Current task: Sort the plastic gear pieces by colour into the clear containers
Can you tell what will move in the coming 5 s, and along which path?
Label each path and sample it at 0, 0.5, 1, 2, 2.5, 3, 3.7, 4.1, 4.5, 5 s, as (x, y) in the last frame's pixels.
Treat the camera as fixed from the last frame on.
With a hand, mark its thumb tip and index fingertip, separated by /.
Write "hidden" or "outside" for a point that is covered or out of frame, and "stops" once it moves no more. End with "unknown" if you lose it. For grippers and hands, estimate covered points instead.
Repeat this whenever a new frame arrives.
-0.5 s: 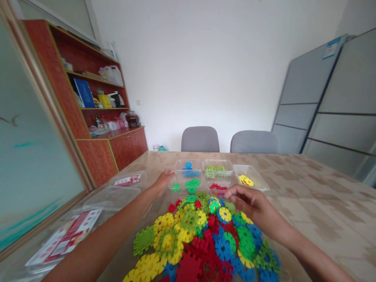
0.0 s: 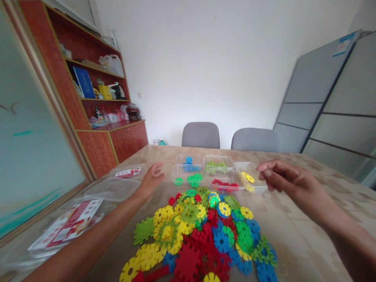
bunch of red gear pieces: (194, 257) (194, 257) (194, 257) (190, 261) (196, 248) (197, 252) (198, 254) (200, 255) (201, 254) (204, 248)
left hand: (166, 171)/(164, 164) (181, 207)/(187, 206) outside/(203, 248) (184, 259)/(186, 255) (182, 253)/(184, 250) (183, 279)/(194, 253) outside/(196, 257) outside/(196, 258) outside/(198, 256) (183, 279)/(198, 253)
right hand: (263, 171)/(258, 175) (244, 205)/(242, 210) (234, 237)/(224, 229) (216, 265)/(209, 255) (221, 233)/(217, 232) (230, 250)/(221, 256) (230, 253)/(218, 246) outside/(208, 256) outside/(213, 251) (221, 262)/(219, 248)

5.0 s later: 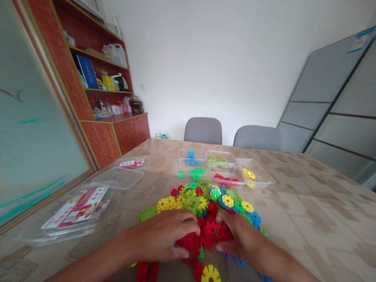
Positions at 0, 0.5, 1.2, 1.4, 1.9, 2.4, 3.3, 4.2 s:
bunch of red gear pieces: (205, 235) (206, 226) (208, 230) (207, 228) (207, 232) (206, 243) (206, 247) (199, 235)
left hand: (185, 261)/(199, 240) (195, 233)/(203, 200) (196, 251)/(213, 207) (196, 244)/(209, 209) (194, 226)/(197, 230) (196, 269)/(203, 242) (190, 268)/(210, 245) (190, 209)/(195, 208)
right hand: (220, 249)/(219, 237) (213, 224)/(221, 233) (209, 224)/(210, 223) (211, 222)/(216, 225) (217, 231)/(222, 223) (229, 255)/(222, 232) (237, 257)/(221, 230) (215, 260)/(205, 251)

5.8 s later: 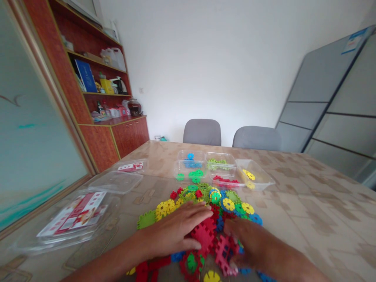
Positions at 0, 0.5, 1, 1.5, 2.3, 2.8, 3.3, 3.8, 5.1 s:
bunch of red gear pieces: (211, 241) (210, 240) (205, 240) (216, 222) (221, 179) stops
left hand: (200, 252)/(215, 215) (193, 243)/(205, 220) (202, 263)/(206, 225) (195, 231)/(201, 209) (178, 202)/(184, 197) (156, 230)/(171, 205) (185, 228)/(196, 210) (168, 239)/(184, 211) (194, 244)/(198, 225)
right hand: (233, 263)/(224, 246) (229, 258)/(224, 250) (215, 256)/(208, 239) (222, 222)/(225, 215) (230, 171)/(229, 171) (240, 212)/(235, 210) (232, 213)/(228, 212) outside/(183, 267) (227, 231)/(215, 229)

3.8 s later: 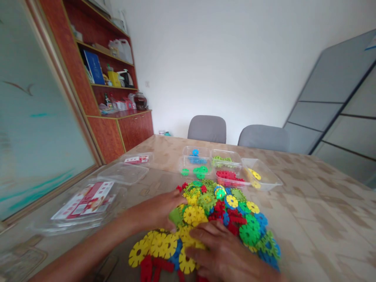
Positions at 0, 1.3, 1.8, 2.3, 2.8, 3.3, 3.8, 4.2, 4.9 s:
bunch of yellow gear discs: hidden (208, 228) (204, 221) (201, 236) (201, 223) (204, 231) (227, 203) (240, 194) (257, 181)
left hand: (173, 231)/(189, 205) (198, 238)/(203, 220) (192, 213)/(196, 212) (189, 229)/(197, 213) (197, 221)/(189, 220) (203, 245)/(199, 225) (199, 224)/(204, 214) (197, 220)/(202, 215) (189, 210)/(193, 208)
right hand: (195, 274)/(188, 259) (232, 228)/(219, 225) (223, 227)/(220, 226) (221, 263)/(211, 247) (217, 231)/(220, 232) (206, 232)/(208, 228) (230, 198)/(231, 197) unknown

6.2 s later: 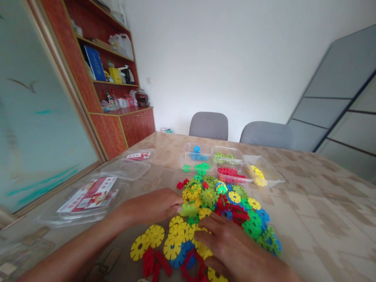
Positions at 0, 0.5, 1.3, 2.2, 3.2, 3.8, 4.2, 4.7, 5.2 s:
bunch of yellow gear discs: (198, 239) (196, 236) (197, 239) (195, 226) (202, 220) (254, 173) (269, 176) stops
left hand: (183, 209)/(175, 218) (172, 245)/(181, 222) (177, 201)/(169, 204) (181, 232)/(187, 222) (196, 226)/(192, 215) (198, 216)/(195, 216) (192, 215)/(193, 216) (181, 214)/(184, 209) (184, 217)/(185, 212)
right hand: (206, 257)/(198, 251) (209, 230)/(209, 237) (205, 248)/(202, 241) (209, 229)/(206, 225) (209, 223)/(210, 221) (253, 173)/(256, 173) (275, 171)/(272, 171) (258, 213)/(254, 208) (236, 204)/(229, 205)

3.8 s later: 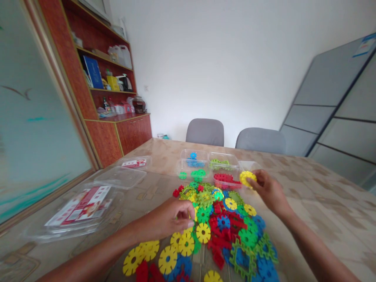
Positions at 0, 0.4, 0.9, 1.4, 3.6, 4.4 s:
bunch of yellow gear discs: (248, 179) (262, 182) stops
pile of mixed-colour gear pieces: (206, 232) (206, 232) (206, 232) (206, 233) (209, 224) (213, 227)
left hand: (193, 225)/(190, 224) (188, 223)/(189, 225) (177, 223)/(179, 217) (179, 226)/(181, 221) outside/(219, 274) (203, 223)/(212, 226)
right hand: (247, 179)/(251, 179) (268, 176)/(266, 176) (254, 220)/(250, 215) (231, 211)/(225, 212) (216, 278)/(210, 257) (236, 212)/(229, 218)

